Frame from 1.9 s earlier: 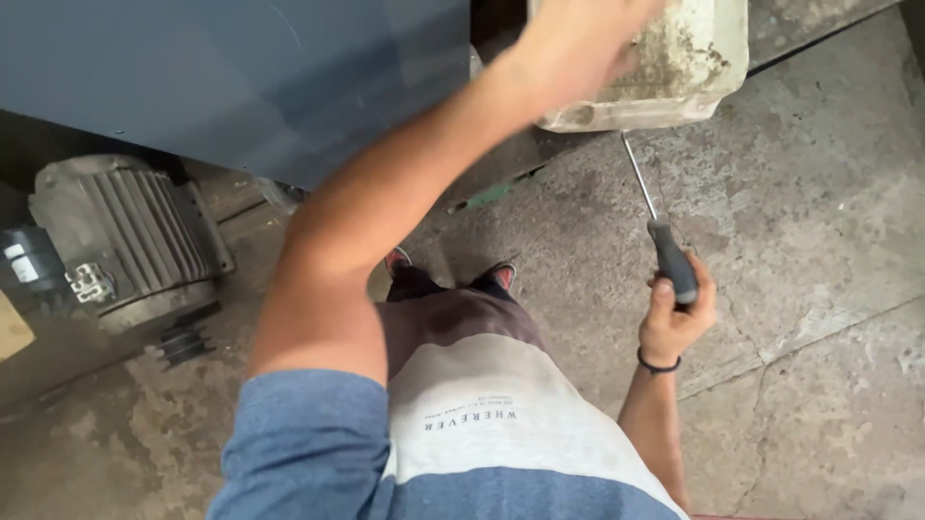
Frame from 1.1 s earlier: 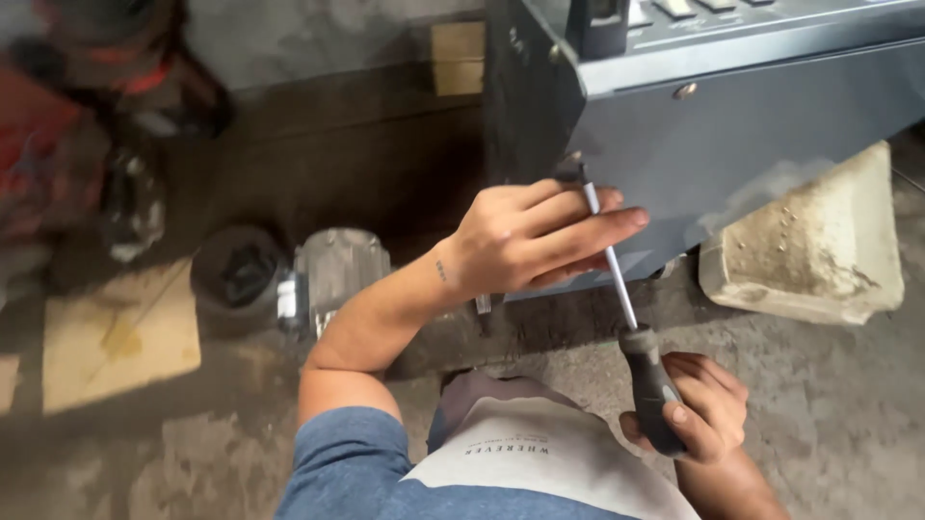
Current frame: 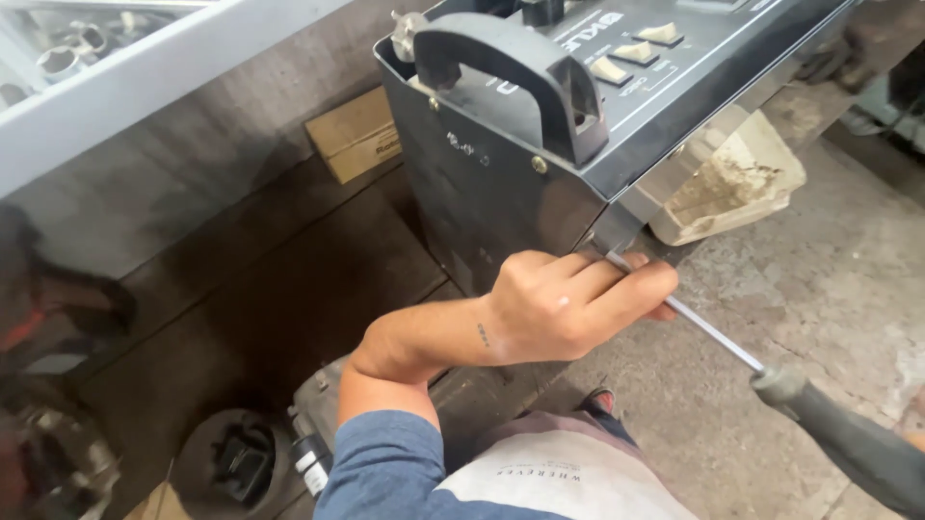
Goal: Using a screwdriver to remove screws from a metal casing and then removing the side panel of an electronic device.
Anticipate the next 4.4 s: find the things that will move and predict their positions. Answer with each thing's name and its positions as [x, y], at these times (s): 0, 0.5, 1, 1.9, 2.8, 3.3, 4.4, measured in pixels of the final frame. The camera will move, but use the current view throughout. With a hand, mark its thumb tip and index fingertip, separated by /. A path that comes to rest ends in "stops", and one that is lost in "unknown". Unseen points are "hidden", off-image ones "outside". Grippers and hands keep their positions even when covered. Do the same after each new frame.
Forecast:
screwdriver with dark gray handle: hidden hidden hidden [719, 363] [722, 405] outside [809, 300]
left hand: [671, 300]/[661, 275] [746, 389]/[764, 370] [742, 405]/[776, 371] [759, 353]/[763, 355] [623, 232]/[632, 229] [768, 235]/[855, 176] [788, 257]/[817, 186]

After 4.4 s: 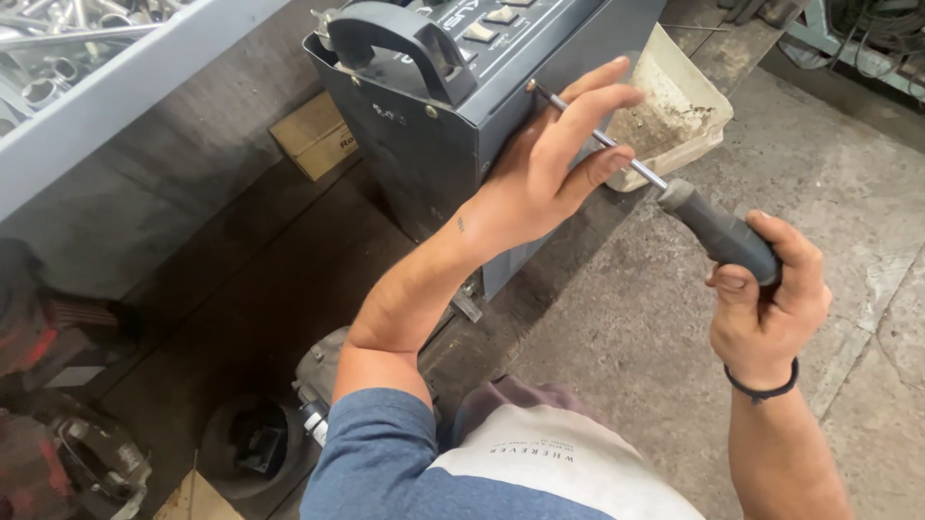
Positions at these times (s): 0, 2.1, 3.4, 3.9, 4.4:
screwdriver with dark gray handle: [673, 195] [713, 191] [681, 213] [695, 209] [697, 218]
left hand: [625, 153]/[636, 98] [602, 87]/[576, 96] [666, 165]/[646, 182] [675, 160]/[654, 179] [661, 139]/[655, 147]
right hand: [732, 273]/[759, 223] [775, 209]/[760, 232] [814, 273]/[806, 194] [809, 273]/[794, 204] [777, 284]/[802, 214]

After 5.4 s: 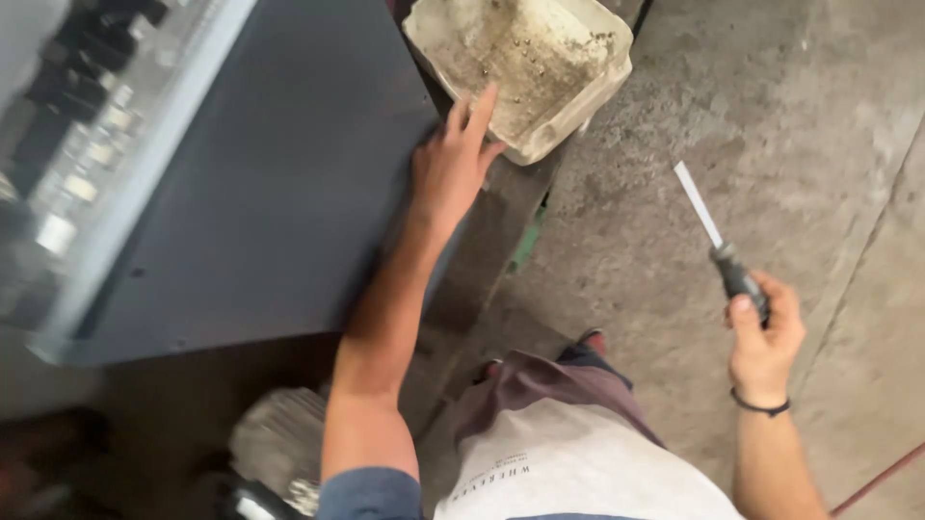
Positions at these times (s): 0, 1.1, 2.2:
screwdriver with dark gray handle: [723, 254] [505, 109] [525, 65]
left hand: [500, 140]/[491, 85] [423, 87]/[356, 1] [411, 83]/outside
right hand: [741, 298]/[753, 278] [558, 188]/[573, 124] [602, 173]/outside

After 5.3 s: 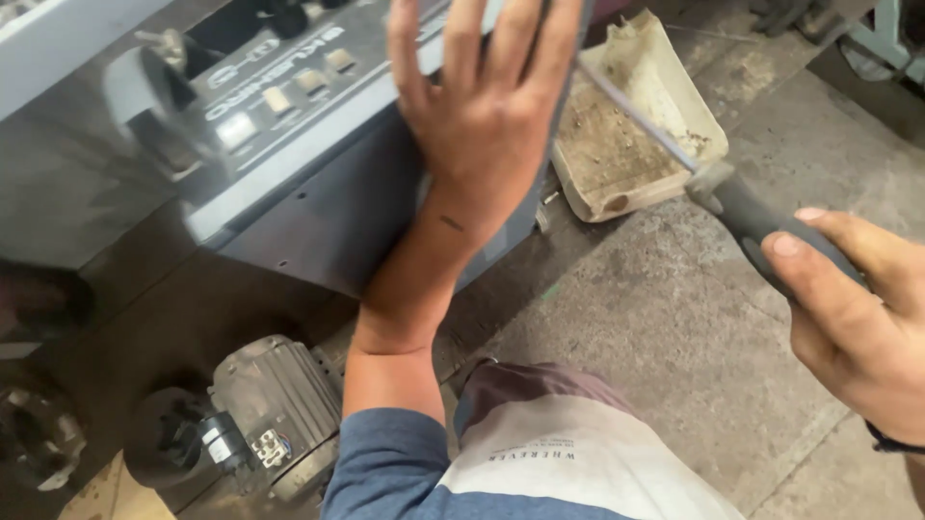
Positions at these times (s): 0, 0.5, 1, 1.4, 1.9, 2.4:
screwdriver with dark gray handle: [711, 185] [704, 300] [667, 301] [636, 242] [698, 226] [728, 148]
gray metal side panel: [369, 217] [428, 241] [475, 259] [505, 272] [525, 251] [629, 226]
right hand: [817, 276]/[787, 251] [717, 350]/[738, 325] [699, 334]/[697, 311] [683, 256]/[669, 240] [680, 219]/[677, 213] [694, 152]/[702, 135]

